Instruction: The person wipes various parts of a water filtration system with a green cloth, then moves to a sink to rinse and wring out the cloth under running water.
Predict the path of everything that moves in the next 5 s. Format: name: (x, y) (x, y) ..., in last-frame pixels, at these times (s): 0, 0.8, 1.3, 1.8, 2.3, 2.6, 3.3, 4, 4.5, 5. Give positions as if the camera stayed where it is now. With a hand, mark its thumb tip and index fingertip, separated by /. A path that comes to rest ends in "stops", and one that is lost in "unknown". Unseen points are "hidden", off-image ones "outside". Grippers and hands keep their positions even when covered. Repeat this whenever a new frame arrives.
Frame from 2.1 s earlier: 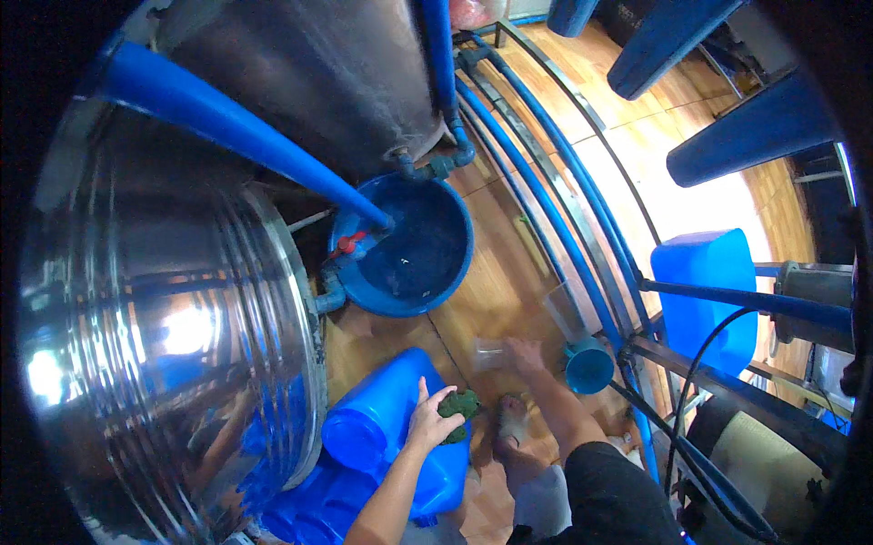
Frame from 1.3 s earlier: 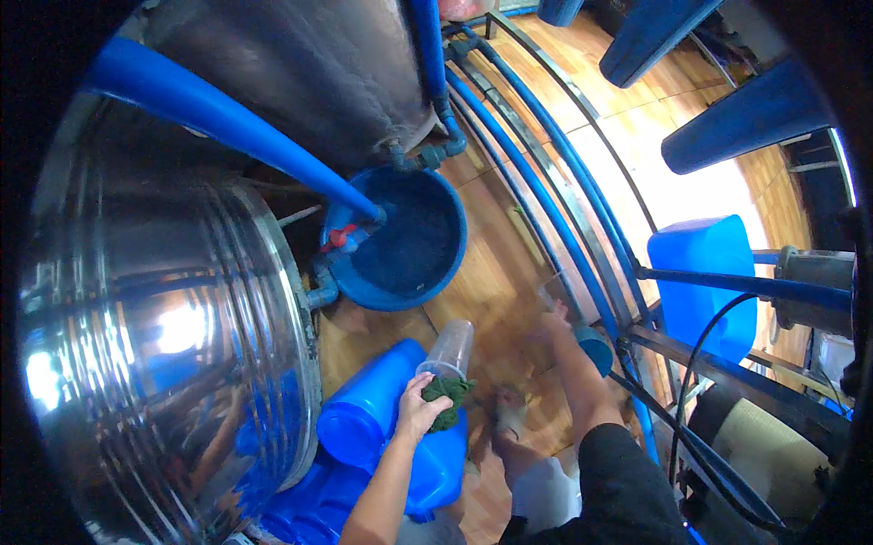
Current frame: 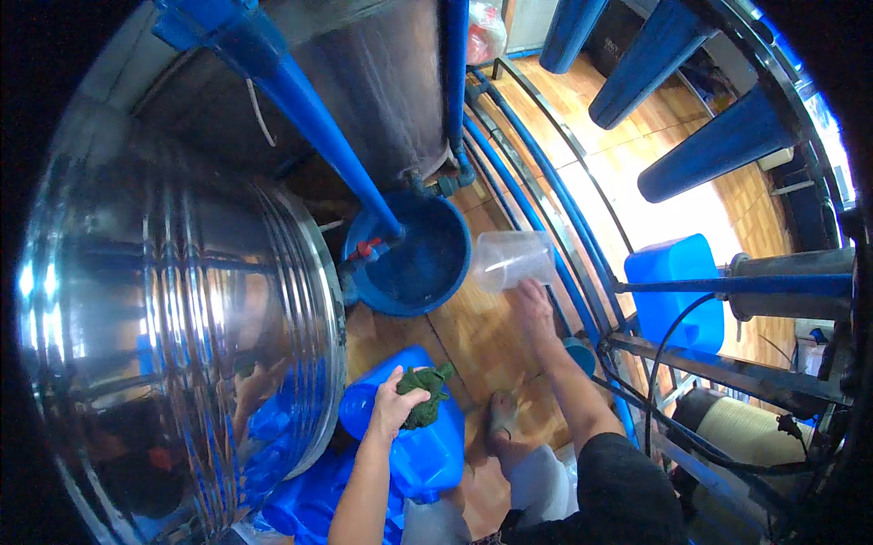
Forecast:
dark green cloth: (423, 392) (407, 429) (442, 527) outside outside outside (744, 491) (633, 411) (720, 480) (703, 496)
clear plastic cup: (502, 262) (393, 272) stops
clear rectangular plastic container: (516, 259) (400, 276) stops
left hand: (425, 393)/(425, 376) (411, 431)/(404, 416) outside/(440, 535) unknown
right hand: (523, 305)/(517, 291) (426, 352)/(425, 342) (486, 438)/(439, 447) outside outside outside (739, 491)/(748, 491) (624, 409)/(626, 403) (723, 471)/(737, 472) (693, 498)/(703, 493)

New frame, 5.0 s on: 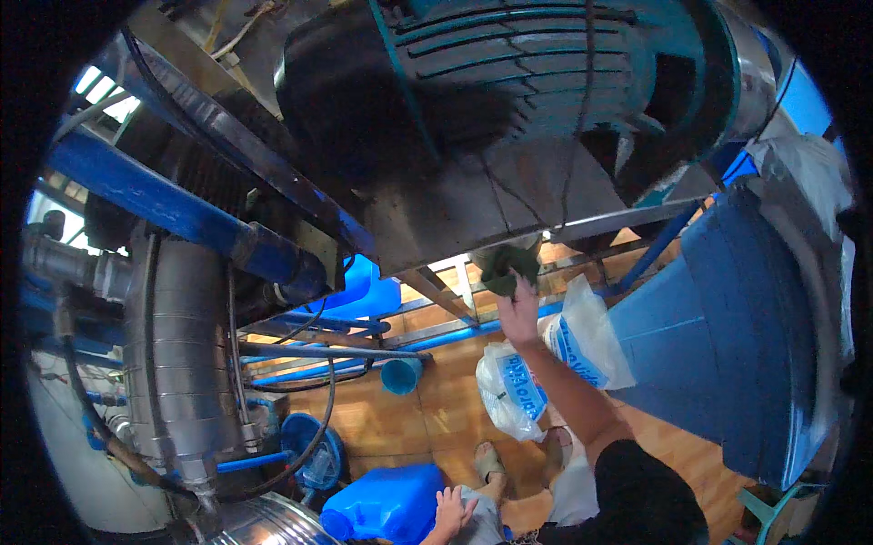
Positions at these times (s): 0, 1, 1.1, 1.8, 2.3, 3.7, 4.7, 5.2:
dark green cloth: (509, 266) (514, 241) (514, 241) (535, 248) (492, 259) (491, 434) (759, 544) (810, 491)
left hand: (475, 500)/(459, 488) (468, 474)/(445, 462) (468, 473)/(445, 460) (467, 467)/(448, 455) (463, 474)/(448, 462) (461, 493)/(457, 478) unknown
right hand: (496, 290)/(502, 268) (538, 202)/(528, 202) (543, 206)/(530, 206) (542, 232)/(529, 231) (523, 237)/(515, 229) (493, 437)/(491, 430) (775, 504)/(753, 494) unknown

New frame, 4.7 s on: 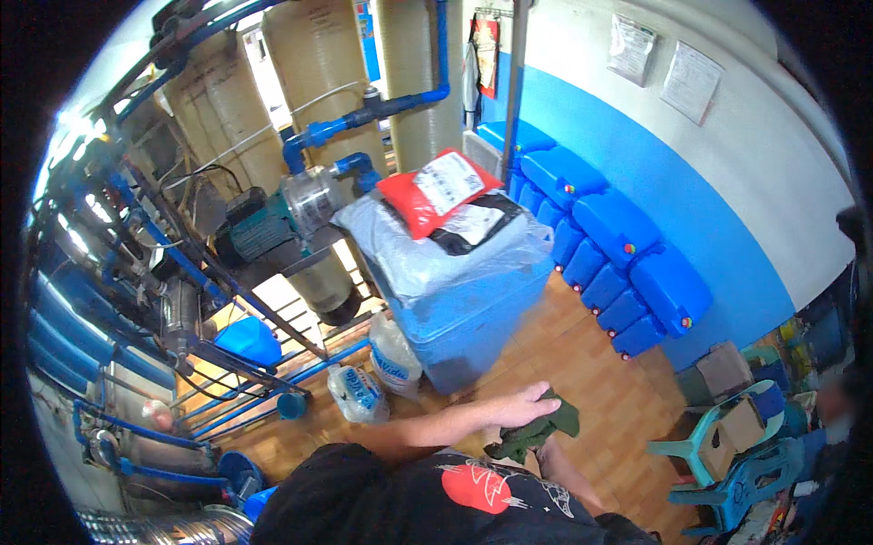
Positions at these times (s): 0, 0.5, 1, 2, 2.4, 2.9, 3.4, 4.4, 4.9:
dark green cloth: (535, 428) (593, 376) (648, 330) (580, 187) (553, 154) (507, 123) (486, 105) (393, 98) (343, 114)
left hand: (556, 402)/(544, 405) (578, 339)/(566, 322) (616, 301)/(606, 294) (570, 233)/(558, 230) (553, 162)/(544, 154) (495, 147)/(473, 142) (466, 117)/(452, 117) (383, 104)/(371, 106) (353, 118)/(342, 126)
right hand: (542, 396)/(511, 396) (626, 367)/(594, 353) (668, 318)/(647, 307) (585, 173)/(568, 174) (560, 144)/(546, 144) (510, 115)/(498, 115) (492, 99)/(482, 98) (389, 95)/(386, 98) (337, 110)/(335, 114)

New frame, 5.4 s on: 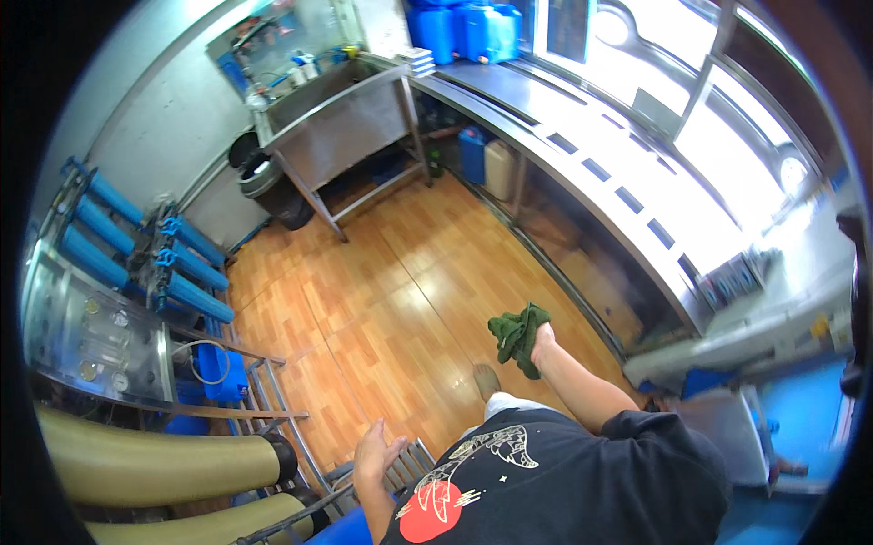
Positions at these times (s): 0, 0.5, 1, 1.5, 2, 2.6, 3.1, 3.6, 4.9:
dark green cloth: (518, 337) (389, 255) (394, 153) (338, 99) (332, 90) (316, 89) (307, 85) (302, 89) (307, 83)
left hand: (405, 440)/(377, 419) (347, 346)/(325, 339) (303, 185)/(299, 177) (284, 124)/(280, 123) (280, 112)/(276, 106) (273, 100)/(266, 97) (262, 91)/(258, 99) (297, 85)/(308, 85) (299, 88)/(295, 85)
right hand: (528, 306)/(505, 315) (389, 223)/(374, 244) (400, 133)/(385, 142) (347, 87)/(331, 93) (343, 77)/(328, 83) (321, 80)/(313, 85) (313, 75)/(304, 79) (300, 81)/(299, 87) (295, 77)/(294, 79)

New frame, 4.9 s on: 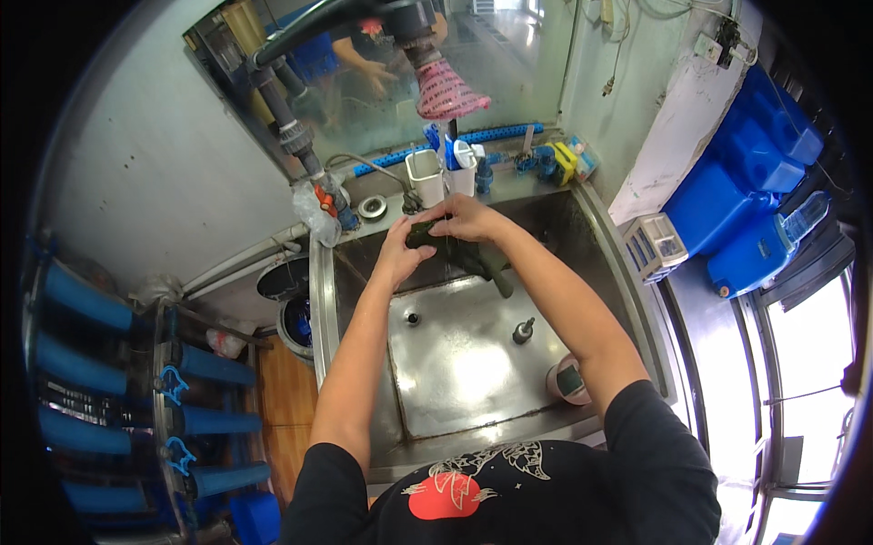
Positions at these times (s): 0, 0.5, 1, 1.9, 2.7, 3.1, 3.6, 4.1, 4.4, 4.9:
dark green cloth: (456, 251) (458, 266) (451, 262) (451, 267) (454, 260) (437, 262) (462, 259) (454, 256) (435, 263) (445, 258)
left hand: (432, 249)/(420, 221) (440, 238)/(432, 230) (420, 250)/(422, 234) (449, 247)/(438, 237) (433, 230)/(442, 227) (434, 242)/(454, 244) (461, 233)/(452, 233) (436, 232)/(446, 230) (430, 237)/(453, 237) (428, 251)/(444, 248)
right hand: (431, 232)/(426, 223) (471, 240)/(460, 232) (455, 248)/(463, 246) (446, 238)/(446, 229) (471, 224)/(454, 231) (421, 263)/(434, 256) (461, 233)/(454, 238) (464, 220)/(454, 227) (419, 263)/(428, 249) (433, 211)/(443, 226)

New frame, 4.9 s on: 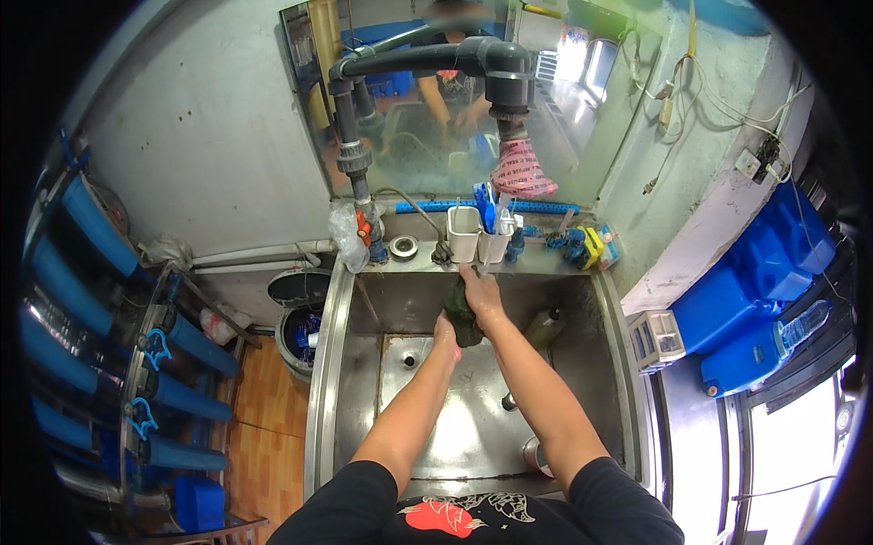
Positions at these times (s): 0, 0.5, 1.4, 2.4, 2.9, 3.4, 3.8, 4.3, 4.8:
dark green cloth: (461, 313) (448, 321) (468, 332) (475, 340) (478, 318) (493, 330) (464, 331) (479, 316) (453, 321)
left hand: (446, 303)/(461, 304) (446, 298)/(471, 302) (445, 337)/(432, 330) (467, 306)/(467, 311) (473, 276)/(467, 273) (451, 300)/(469, 304) (460, 308)/(462, 311) (479, 277)/(474, 271) (459, 298)/(472, 307)
right hand: (463, 268)/(467, 283) (439, 313)/(458, 314) (464, 263)/(482, 282) (482, 302)/(487, 323) (500, 303)/(468, 303) (440, 314)/(449, 318) (468, 298)/(470, 305) (496, 310)/(472, 312) (442, 316)/(455, 313)

